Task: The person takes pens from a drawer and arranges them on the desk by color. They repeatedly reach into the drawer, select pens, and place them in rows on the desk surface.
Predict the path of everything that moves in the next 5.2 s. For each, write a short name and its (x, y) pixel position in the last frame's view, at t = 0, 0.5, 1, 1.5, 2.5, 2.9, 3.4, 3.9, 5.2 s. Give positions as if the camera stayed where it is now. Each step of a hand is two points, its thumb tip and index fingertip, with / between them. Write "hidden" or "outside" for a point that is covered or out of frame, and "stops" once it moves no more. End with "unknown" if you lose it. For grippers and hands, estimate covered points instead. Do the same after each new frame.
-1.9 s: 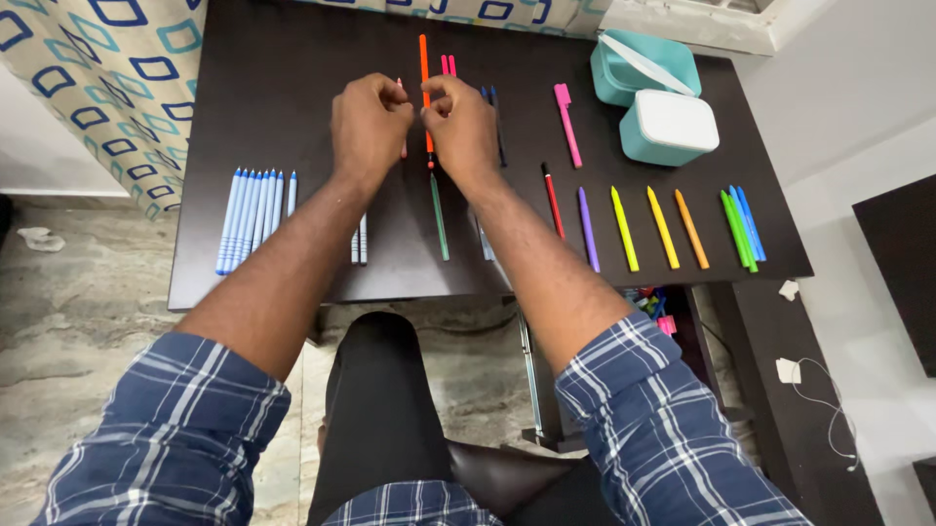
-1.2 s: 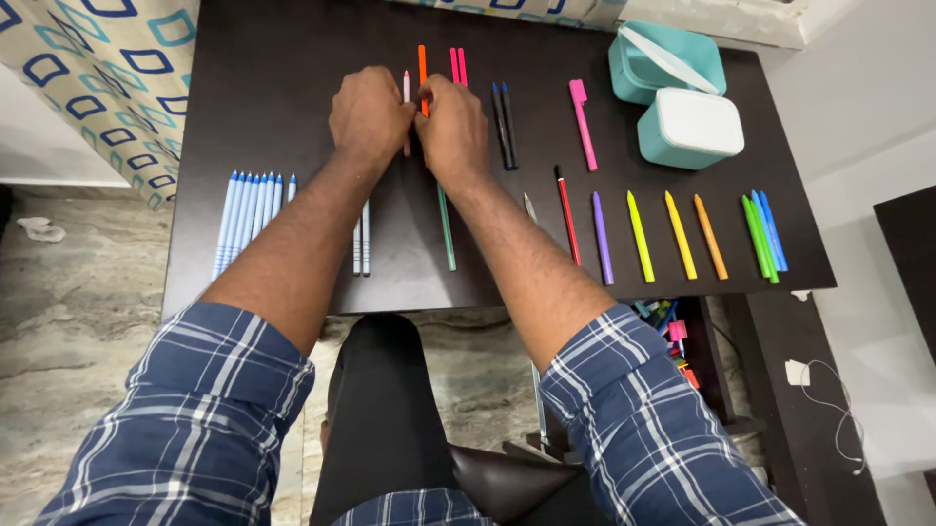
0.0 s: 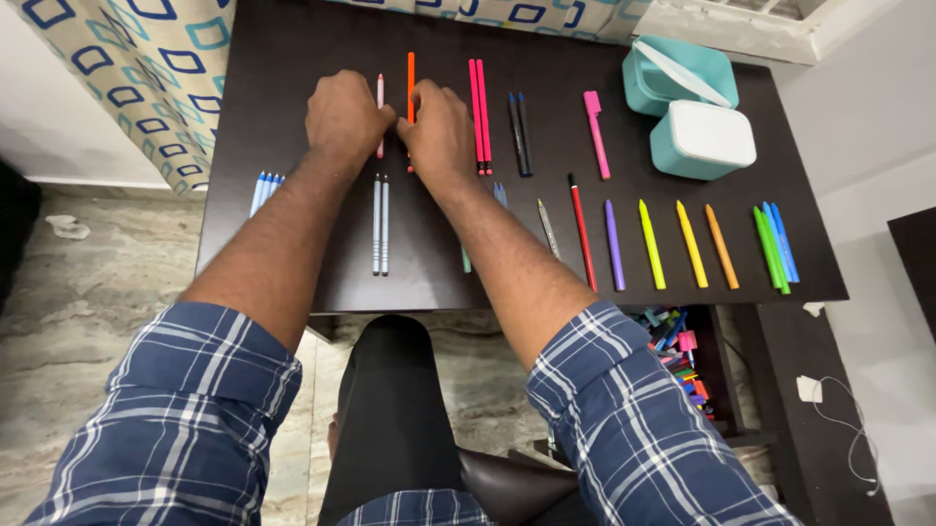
translucent yellow pen: hidden hidden hidden hidden hidden hidden hidden (641, 368) (567, 213)
left hand: (387, 115)/(367, 106) (378, 99)/(365, 103) (549, 106)/(533, 108) (757, 261)/(745, 254) (647, 366)/(648, 356) (648, 379)/(651, 367) (633, 387)/(648, 371) (661, 383)/(669, 367) (585, 263)/(570, 219)
right hand: (403, 123)/(416, 104) (413, 124)/(430, 100) (549, 132)/(562, 125) (753, 260)/(757, 256) (682, 390)/(686, 390) (680, 393)/(684, 394) (679, 391)/(681, 391) (673, 376)/(671, 372) (593, 240)/(598, 233)

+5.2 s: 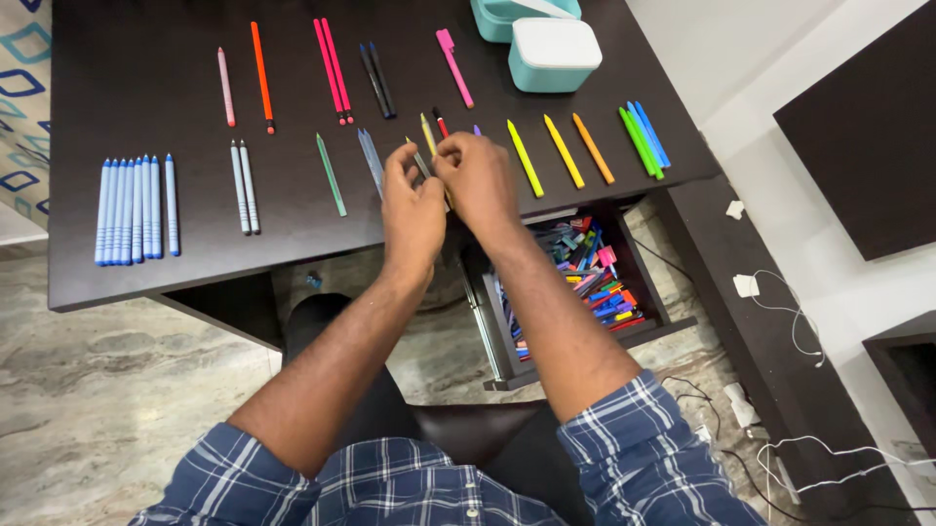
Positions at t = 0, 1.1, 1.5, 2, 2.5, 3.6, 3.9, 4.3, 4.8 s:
translucent yellow pen: (433, 146) (425, 174) (438, 177) stops
translucent green pen: hidden hidden hidden hidden hidden (599, 282) (609, 277) (617, 264) (585, 202)
left hand: (432, 181)/(411, 144) (428, 171)/(405, 146) (458, 182)/(435, 141) (578, 236)/(585, 206) (581, 283)/(583, 271) (585, 280)/(585, 278) (607, 266)/(604, 264) (619, 248)/(613, 245) (578, 208)/(570, 206)
right hand: (436, 159)/(442, 152) (436, 173)/(436, 164) (461, 164)/(466, 154) (606, 199)/(606, 197) (621, 284)/(620, 284) (612, 292)/(614, 287) (614, 289)/(617, 277) (612, 277)/(621, 269) (578, 219)/(586, 204)

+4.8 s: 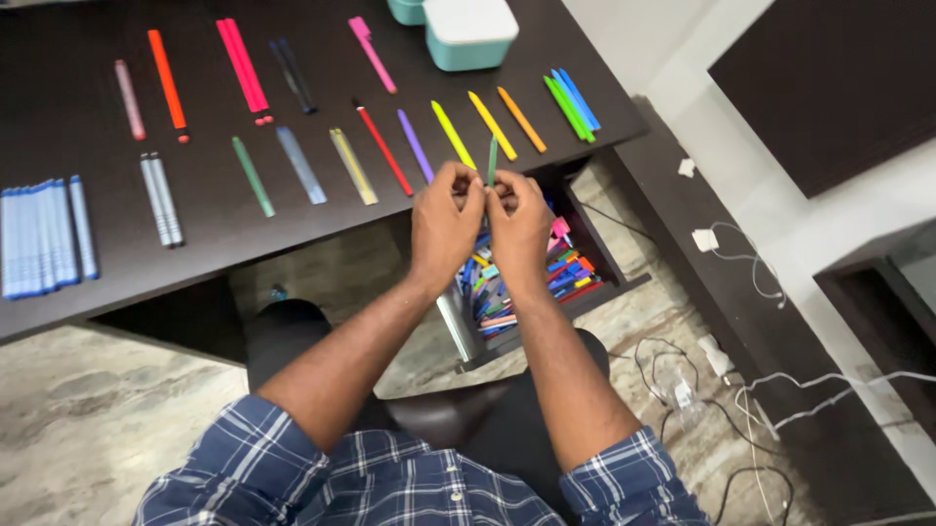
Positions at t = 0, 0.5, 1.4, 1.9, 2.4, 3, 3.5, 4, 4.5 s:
translucent green pen: (491, 172) (322, 159) (238, 183) (238, 183) (232, 181) (244, 194) stops
left hand: (479, 179)/(473, 178) (257, 153)/(256, 150) (203, 189)/(182, 164) (186, 184)/(177, 161) (193, 187)/(179, 165) (212, 186)/(195, 149) (431, 170)/(432, 157) (531, 233)/(533, 223) (528, 276)/(527, 267)
right hand: (487, 191)/(493, 175) (306, 175)/(309, 152) (227, 189)/(221, 182) (228, 188)/(220, 179) (222, 188)/(217, 175) (260, 174)/(258, 163) (436, 171)/(437, 160) (545, 221)/(545, 216) (560, 273)/(556, 267)

